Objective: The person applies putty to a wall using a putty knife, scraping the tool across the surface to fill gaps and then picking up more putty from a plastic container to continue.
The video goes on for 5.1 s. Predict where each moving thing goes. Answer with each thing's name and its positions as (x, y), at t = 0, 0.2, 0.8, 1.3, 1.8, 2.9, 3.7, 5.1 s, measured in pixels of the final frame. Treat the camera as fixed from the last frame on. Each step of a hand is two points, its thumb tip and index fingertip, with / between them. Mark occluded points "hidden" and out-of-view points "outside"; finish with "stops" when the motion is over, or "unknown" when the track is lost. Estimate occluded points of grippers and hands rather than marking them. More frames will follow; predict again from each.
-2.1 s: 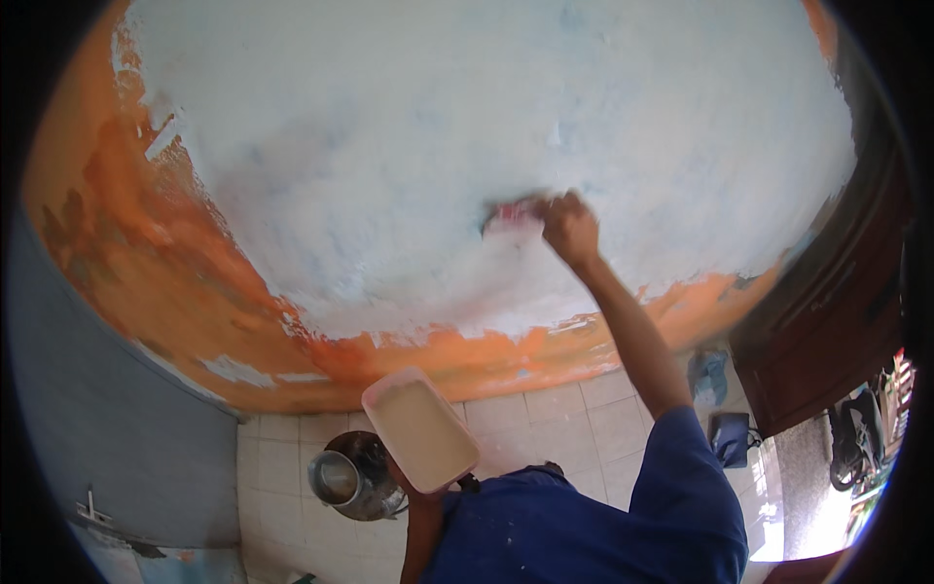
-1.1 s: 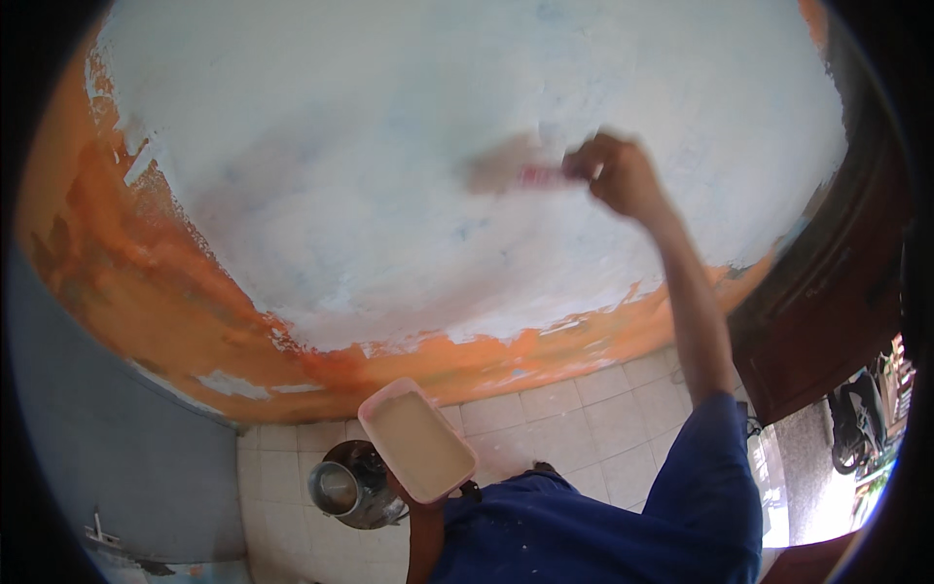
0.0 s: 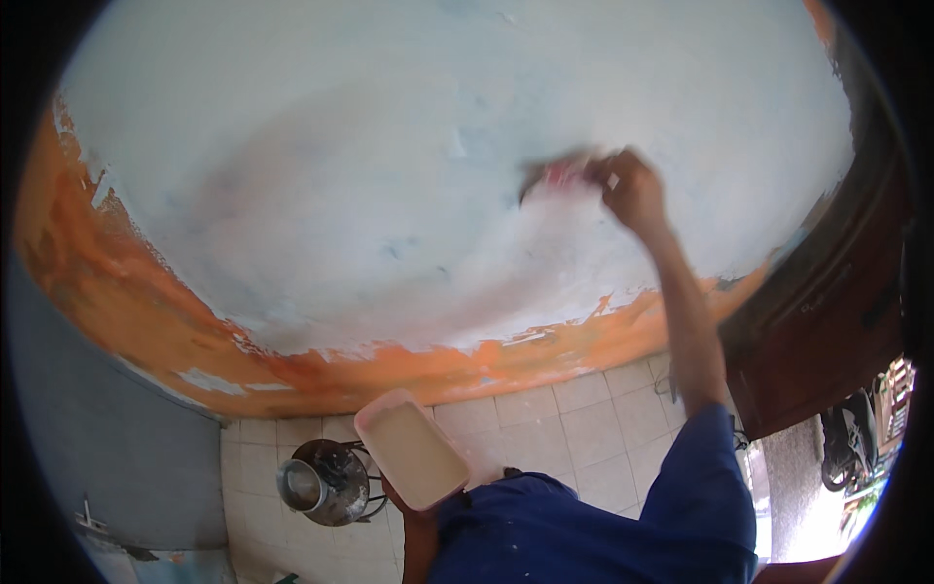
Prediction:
red putty knife: (558, 178) (618, 80) (552, 104) (488, 257) (469, 208) (499, 234) (449, 196) (619, 320)
pink plastic putty container: (412, 450) (414, 449) (427, 447) (430, 445) (422, 445) (415, 456) (391, 454) hidden
left hand: (381, 468)/(418, 436) (383, 466)/(422, 433) (394, 467)/(437, 433) (420, 471)/(424, 434) (388, 458)/(419, 429) (380, 473)/(409, 443) (359, 470)/(392, 438) unknown
right hand: (606, 177)/(595, 175) (669, 109)/(658, 87) (611, 112)/(596, 99) (522, 263)/(511, 263) (554, 213)/(525, 203) (521, 258)/(526, 259) (497, 206)/(483, 190) (629, 342)/(628, 337)

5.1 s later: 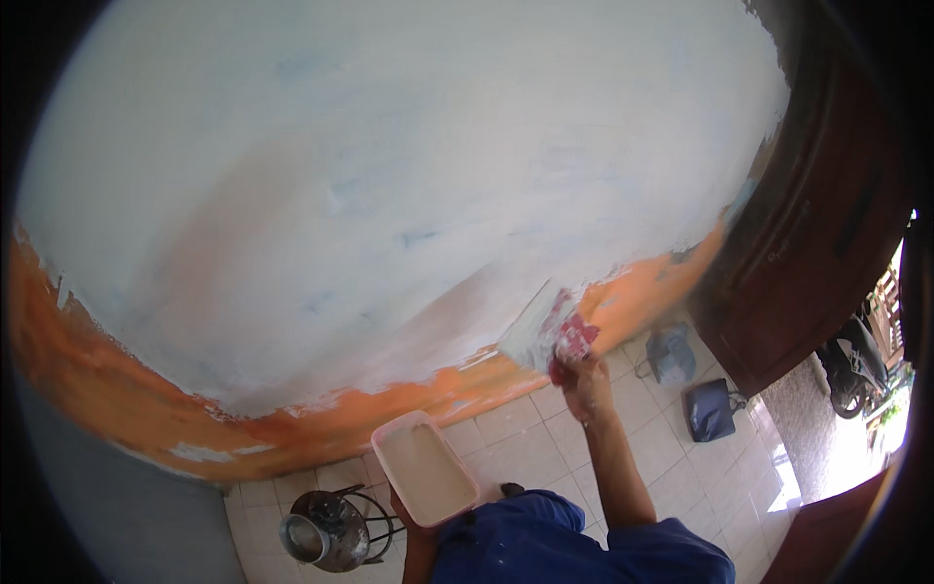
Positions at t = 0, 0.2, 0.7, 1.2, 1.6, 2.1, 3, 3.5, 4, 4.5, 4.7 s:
red putty knife: (549, 330) (589, 232) (554, 229) (539, 188) (555, 240) (543, 277) (610, 171) (570, 276) (581, 237) (588, 199) (577, 264)
right hand: (563, 351)/(562, 345) (594, 265)/(595, 247) (562, 261)/(554, 233) (549, 223)/(539, 194) (570, 268)/(559, 247) (560, 297)/(547, 276) (622, 198)/(616, 173) (590, 290)/(577, 271) (592, 268)/(581, 241) (594, 231)/(586, 204) (594, 282)/(591, 261)

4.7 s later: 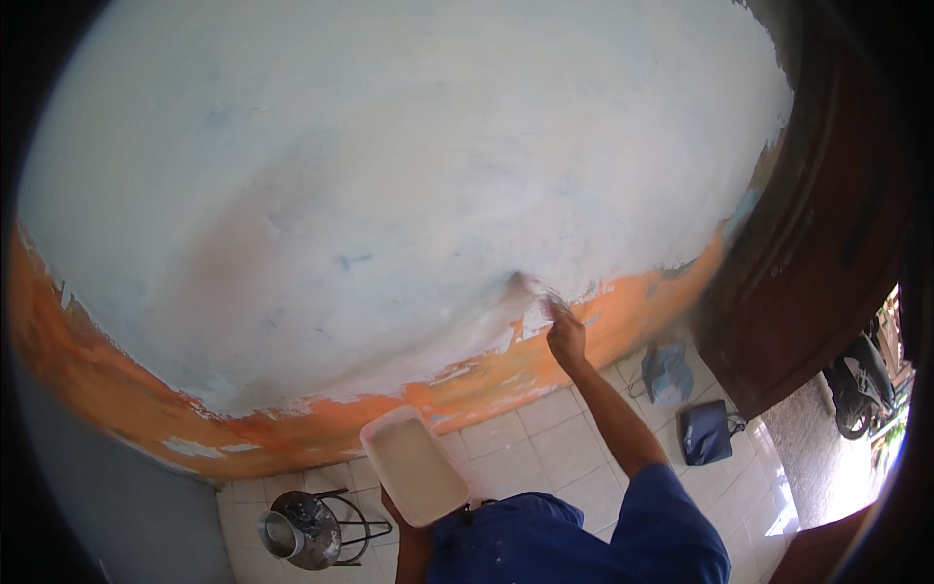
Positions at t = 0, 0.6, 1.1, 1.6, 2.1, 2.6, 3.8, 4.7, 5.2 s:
red putty knife: (540, 292) (552, 238) (549, 202) (556, 275) (550, 305) (559, 285) (449, 420) (455, 419) (486, 412)
pink plastic putty container: hidden hidden hidden (398, 472) (401, 471) (407, 469) (438, 447) (463, 434) (463, 432)
right hand: (558, 311)/(555, 289) (549, 252)/(548, 250) (557, 223)/(553, 230) (558, 293)/(557, 296) (555, 309)/(552, 311) (559, 300)/(563, 302) (468, 456)/(465, 424) (479, 446)/(470, 423) (509, 424)/(512, 420)

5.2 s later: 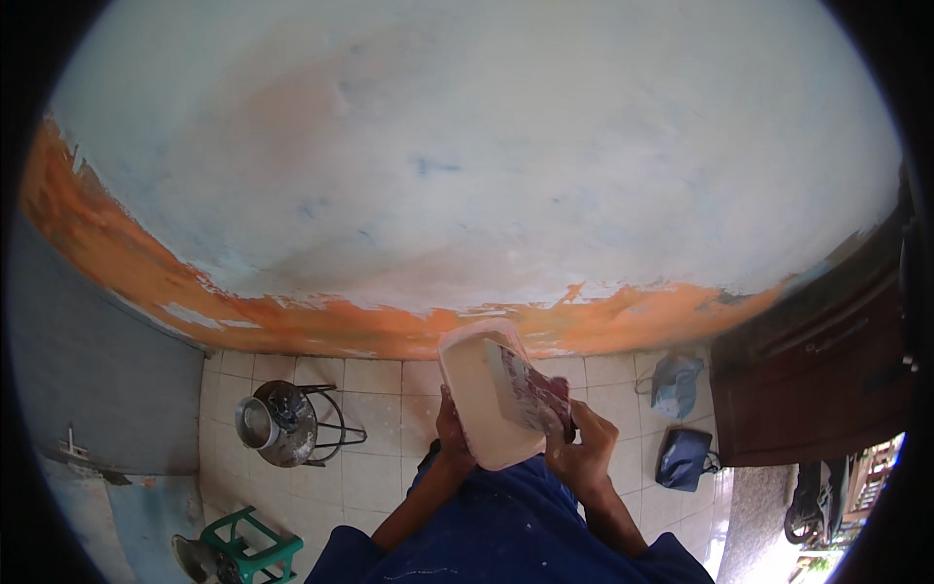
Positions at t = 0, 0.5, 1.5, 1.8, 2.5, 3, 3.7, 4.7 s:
red putty knife: (533, 391) (548, 395) (503, 402) (544, 391) (549, 403) (547, 402) (570, 383) (577, 382)
pink plastic putty container: (492, 394) (498, 398) (506, 408) (508, 408) (513, 398) (511, 399) (514, 391) (529, 387)
left hand: (444, 387)/(480, 370) (443, 393)/(481, 372) (459, 401)/(494, 381) (460, 394)/(499, 378) (458, 386)/(496, 371) (456, 390)/(492, 376) (468, 381)/(502, 363) (513, 390)/(516, 357)
right hand: (553, 413)/(557, 411) (576, 419)/(582, 421) (527, 437)/(524, 415) (566, 407)/(569, 408) (584, 423)/(576, 405) (580, 419)/(576, 411) (588, 410)/(582, 395) (589, 403)/(588, 385)

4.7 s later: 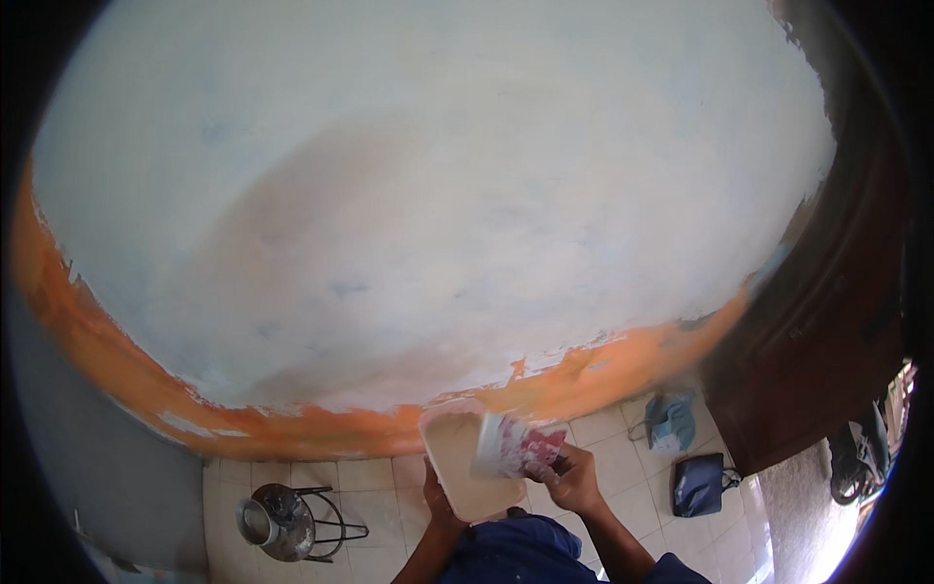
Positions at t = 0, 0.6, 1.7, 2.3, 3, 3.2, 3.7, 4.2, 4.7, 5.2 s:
red putty knife: (517, 448) (550, 414) (566, 329) (563, 344) (549, 344) (594, 290) (577, 342) (564, 310) (561, 262) (543, 348)
pink plastic putty container: (470, 460) (497, 450) (483, 450) (468, 464) hidden hidden hidden hidden hidden (461, 464)
left hand: (452, 464)/(457, 436) (461, 445)/(494, 427) (468, 462)/(497, 435) (436, 473)/(485, 447) unknown
right hand: (533, 464)/(529, 449) (573, 438)/(564, 422) (580, 354)/(569, 338) (575, 362)/(565, 344) (562, 367)/(550, 352) (602, 318)/(593, 303) (588, 359)/(579, 346) (566, 336)/(559, 317) (567, 291)/(557, 274) (558, 370)/(545, 356)

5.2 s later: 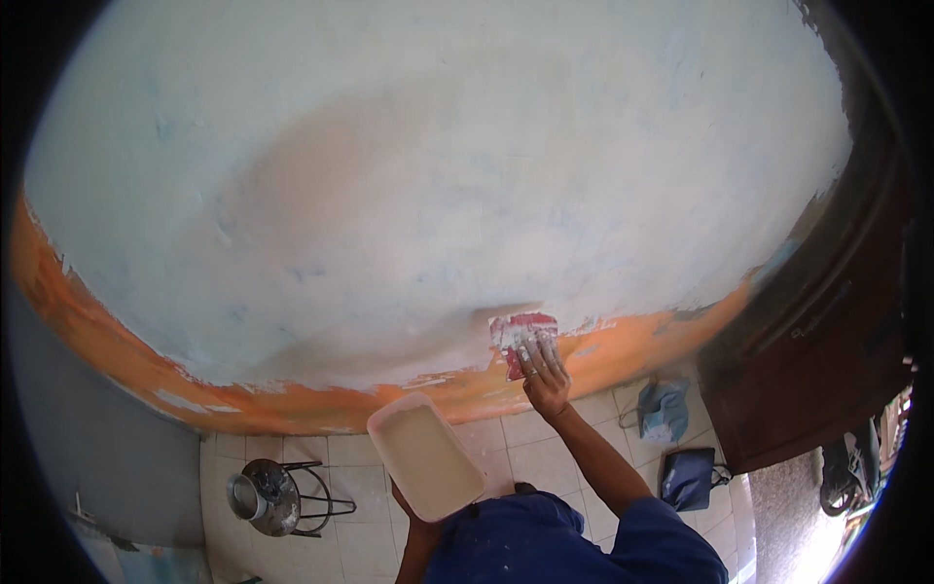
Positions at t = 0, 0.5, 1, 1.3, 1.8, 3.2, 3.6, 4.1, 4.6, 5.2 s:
red putty knife: (522, 339) (502, 296) (495, 324) (484, 295) (491, 344) (512, 338) (503, 314) (516, 383) (511, 315) (517, 371)
pink plastic putty container: (426, 457) (418, 457) (405, 461) (394, 460) (377, 462) (363, 471) (382, 473) (385, 475) (399, 474) (398, 477)
left hand: (389, 470)/(441, 439) (381, 467)/(431, 439) (370, 469)/(418, 446) (364, 469)/(410, 447) (352, 470)/(394, 451) (395, 494)/(400, 462) (378, 479)/(408, 462) (369, 479)/(402, 456) (376, 478)/(409, 454) (383, 483)/(417, 461)
right hand: (537, 363)/(523, 348) (506, 323)/(493, 305) (501, 354)/(505, 335) (487, 317)/(491, 304) (488, 361)/(487, 359) (506, 350)/(504, 348) (500, 337)/(500, 332) (512, 385)/(512, 385) (513, 306)/(514, 304) (520, 370)/(517, 372)

